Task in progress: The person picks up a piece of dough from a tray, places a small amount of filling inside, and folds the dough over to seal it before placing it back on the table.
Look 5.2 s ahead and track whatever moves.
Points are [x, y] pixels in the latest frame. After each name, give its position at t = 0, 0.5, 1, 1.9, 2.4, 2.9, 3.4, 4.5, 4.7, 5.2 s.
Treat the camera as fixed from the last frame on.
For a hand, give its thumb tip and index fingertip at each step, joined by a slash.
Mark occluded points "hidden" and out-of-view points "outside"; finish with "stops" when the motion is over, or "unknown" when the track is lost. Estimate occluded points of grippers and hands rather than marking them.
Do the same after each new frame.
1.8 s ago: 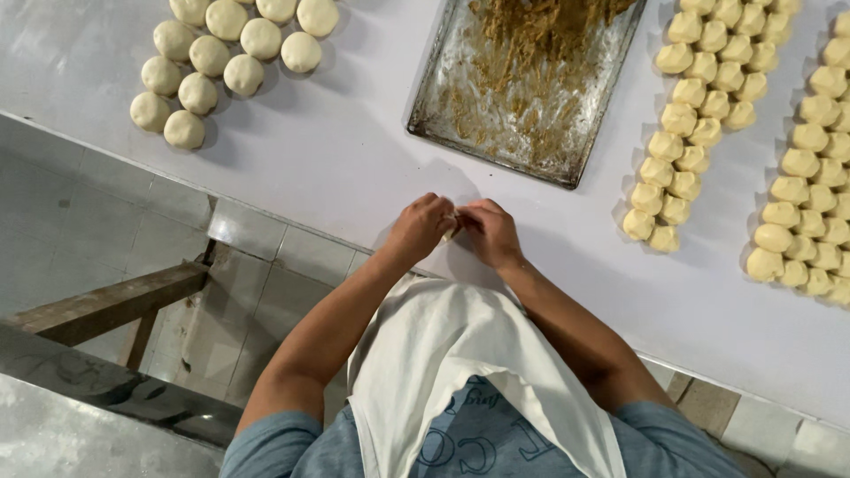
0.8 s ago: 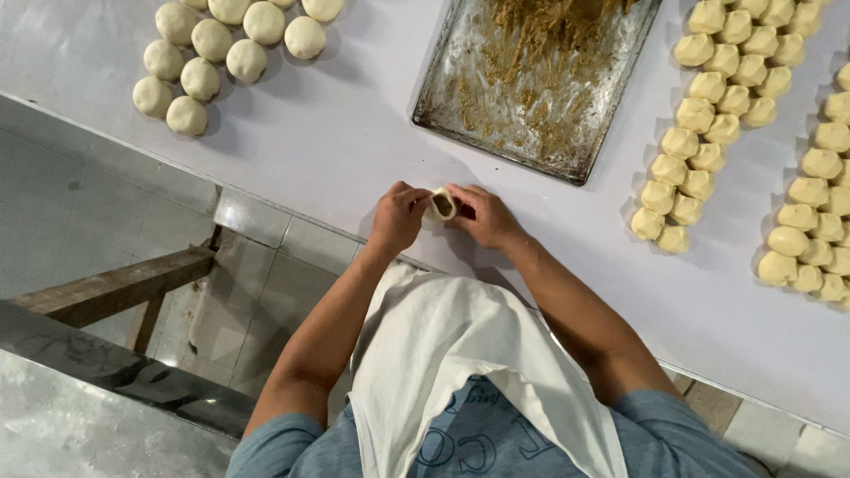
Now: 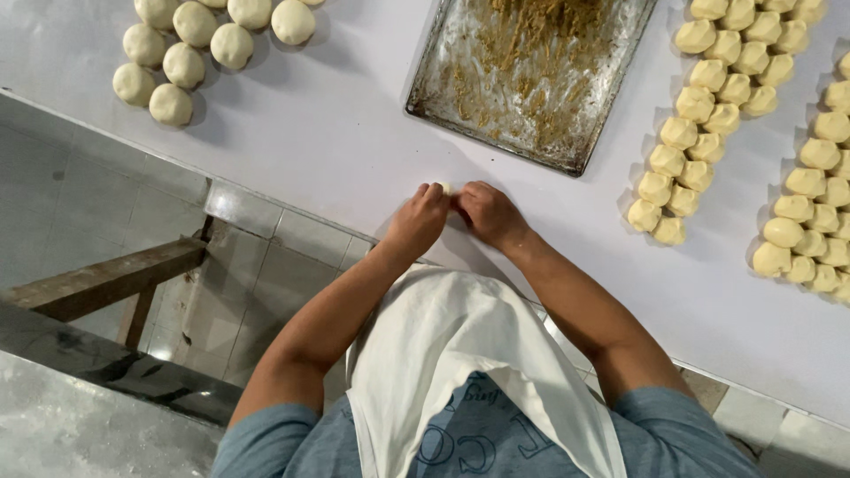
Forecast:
pale dough piece: [446, 194] [443, 204] [456, 201] [283, 48] stops
pale dough piece: [695, 36] [695, 36] [695, 36] [695, 36] [695, 36] [702, 80] [486, 195] [476, 173] [472, 167] [475, 154]
left hand: [440, 210]/[444, 206] [432, 201]/[436, 198] [420, 198]/[425, 188] [312, 118]/[310, 101] [293, 113]/[303, 146] [466, 218]/[465, 217] [468, 218]/[469, 204] [482, 169]/[485, 169] [475, 157]/[480, 156] [476, 145]/[481, 138]
right hand: [458, 205]/[458, 205] [467, 212]/[455, 207] [463, 203]/[467, 172] [336, 154]/[326, 136] [624, 155]/[634, 146] [698, 88]/[702, 80] [500, 172]/[523, 162] [551, 62]/[544, 42] [539, 13]/outside [540, 49]/[531, 34]

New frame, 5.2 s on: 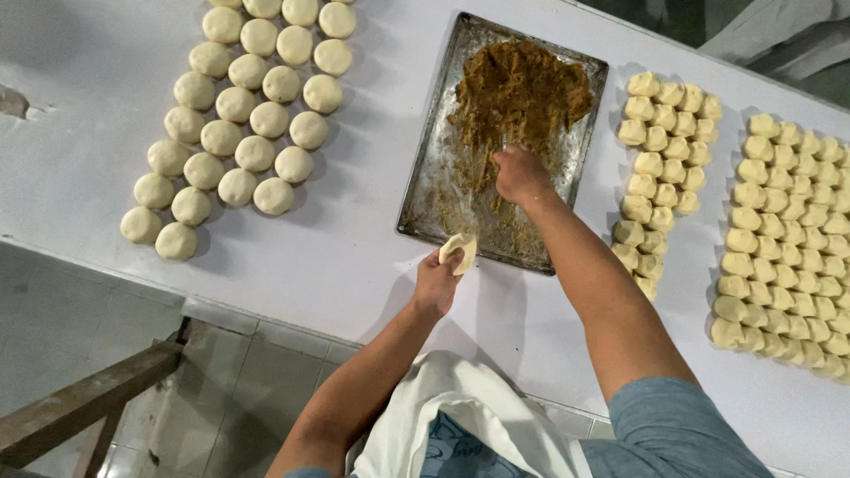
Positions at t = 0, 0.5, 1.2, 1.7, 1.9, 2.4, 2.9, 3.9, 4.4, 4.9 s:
pale dough piece: [458, 252] [446, 253] [449, 251] [446, 249] [435, 254] [409, 261] [423, 252] [437, 271] [433, 274] [427, 280]
left hand: [459, 252]/[464, 245] [446, 258]/[446, 250] [427, 250]/[446, 251] [431, 254]/[447, 248] [424, 259]/[435, 249] [402, 265]/[402, 251] [393, 258]/[415, 250] [420, 286]/[428, 266] [418, 282]/[423, 267] [421, 291]/[418, 288]
right hand: [507, 169]/[497, 156] [513, 206]/[524, 183] [536, 201]/[528, 190] [459, 272]/[456, 263] [466, 242]/[468, 240] [481, 175]/[488, 168] [470, 244]/[459, 239] [444, 270]/[434, 262] [432, 280]/[434, 265] [436, 283]/[429, 271]

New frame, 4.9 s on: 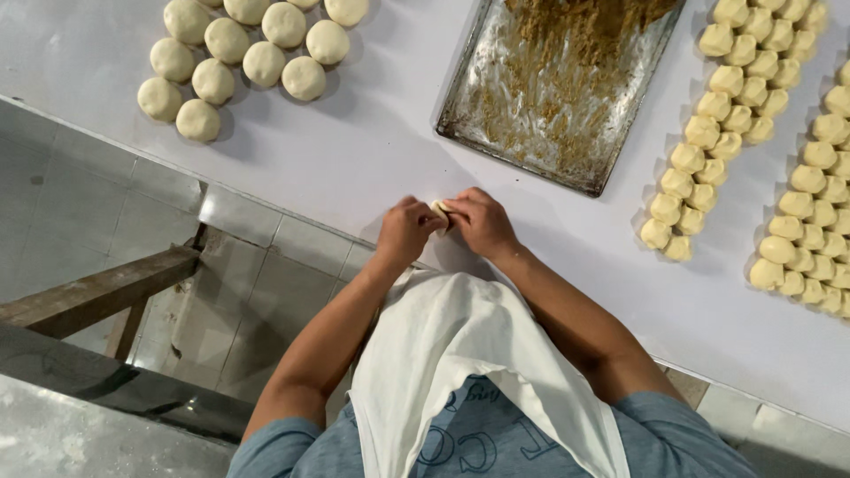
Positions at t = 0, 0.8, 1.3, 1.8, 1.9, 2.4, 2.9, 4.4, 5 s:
pale dough piece: [441, 215] [436, 214] [434, 215] [433, 209] [434, 208] [424, 213] [437, 216] [266, 114] [266, 114]
pale dough piece: [716, 40] [716, 40] [716, 40] [716, 40] [716, 40] [716, 40] [716, 40] [716, 40] [687, 111]
left hand: [438, 221]/[435, 218] [431, 215]/[424, 213] [426, 215]/[422, 203] [436, 225]/[438, 222] [433, 222]/[439, 220] [413, 221]/[412, 214] [408, 235]/[413, 222] [310, 174]/[325, 194] [440, 231]/[435, 239]
right hand: [454, 215]/[448, 201] [444, 214]/[445, 201] [450, 238]/[447, 200] [448, 220]/[443, 216] [442, 221]/[443, 217] [447, 220]/[444, 218] [440, 216]/[448, 193] [672, 184]/[678, 175] [703, 108]/[693, 110]

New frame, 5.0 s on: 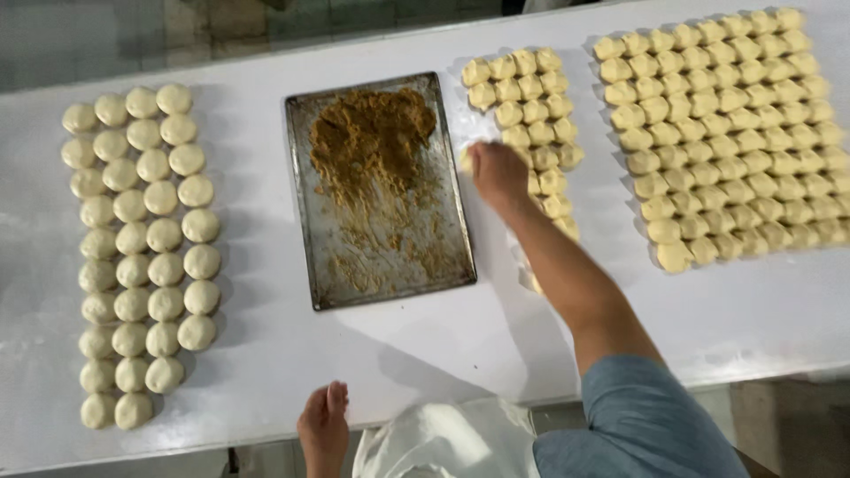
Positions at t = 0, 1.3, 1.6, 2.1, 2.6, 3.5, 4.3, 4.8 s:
pale dough piece: [473, 161] [435, 327] [410, 320] [393, 313] [396, 305] [390, 311] [386, 300] [363, 328]
left hand: [335, 387]/[342, 392] [419, 352]/[414, 331] [396, 329]/[404, 316] [371, 314]/[379, 303] [371, 311]/[380, 300] [355, 327]/[368, 309] [356, 314]/[365, 296] [320, 355]/[339, 329]
right hand: [475, 157]/[473, 160] [425, 330]/[426, 321] [400, 261]/[397, 251] [382, 181]/[384, 164] [395, 218]/[396, 211] [374, 319]/[379, 309] [375, 233]/[384, 235] [343, 355]/[335, 345]

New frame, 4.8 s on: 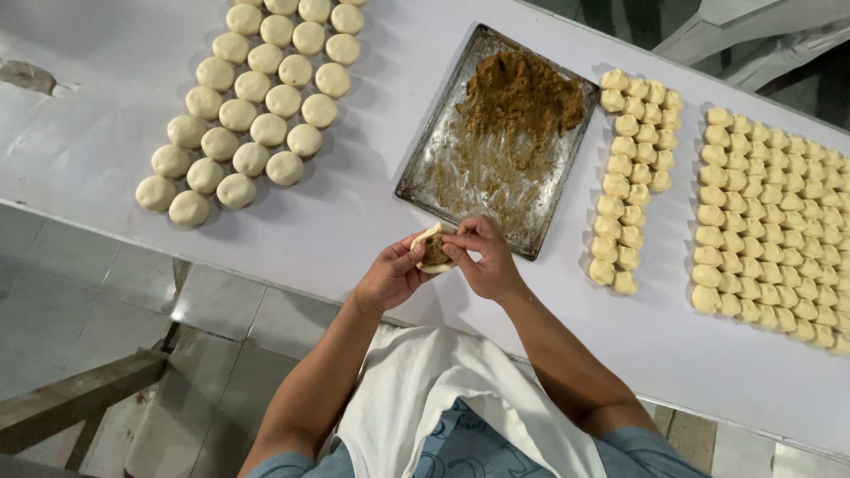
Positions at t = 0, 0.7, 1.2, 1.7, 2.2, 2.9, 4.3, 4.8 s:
pale dough piece: [433, 248] [430, 261] [414, 252] [416, 261] [416, 263] [412, 259] [396, 255] [417, 264]
left hand: [418, 243]/[438, 231] [415, 259]/[426, 246] [405, 253]/[410, 253] [409, 259]/[407, 253] [408, 271]/[405, 260] [409, 260]/[410, 249] [395, 260]/[398, 257] [333, 284]/[336, 278]
right hand: [446, 250]/[443, 239] [442, 258]/[436, 243] [419, 260]/[419, 239] [430, 265]/[428, 254] [425, 260]/[423, 242] [413, 262]/[412, 251] [406, 264]/[409, 256] [409, 276]/[415, 256]

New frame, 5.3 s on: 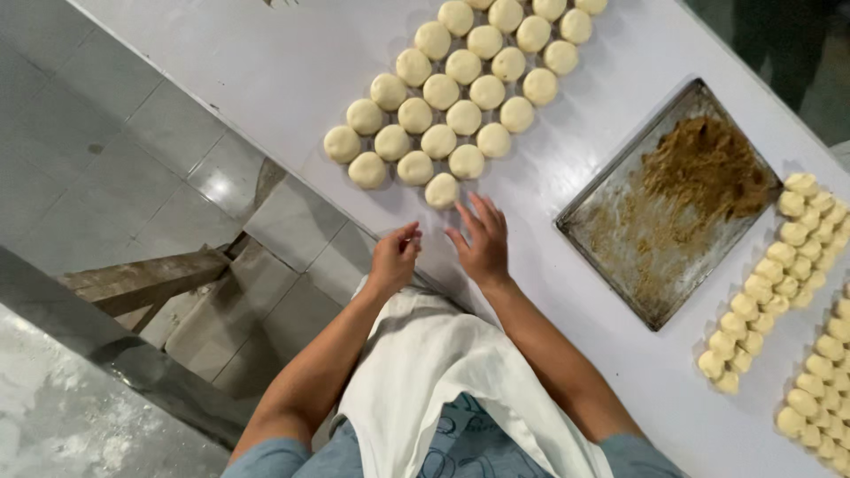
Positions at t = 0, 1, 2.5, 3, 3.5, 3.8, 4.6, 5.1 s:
pale dough piece: [792, 203] [792, 203] [704, 283] [681, 287] [611, 315] [604, 321] [598, 296] [568, 256]
metal tray of brown filling: [669, 203] [669, 203] [647, 200] [658, 182] [664, 184] [664, 184] [664, 184] [644, 196]
left hand: [416, 234]/[418, 220] [757, 365]/[740, 353] [546, 201]/[532, 206] [550, 232]/[539, 217] [574, 347]/[599, 325] [571, 350]/[597, 324] [589, 294]/[591, 280] [561, 255]/[554, 247]
right hand: [447, 223]/[458, 199] [796, 259]/[817, 240] [702, 287]/[709, 288] [685, 295]/[683, 291] [627, 287]/[642, 285] [607, 279]/[622, 273] [720, 244]/[717, 242] [750, 186]/[768, 184]

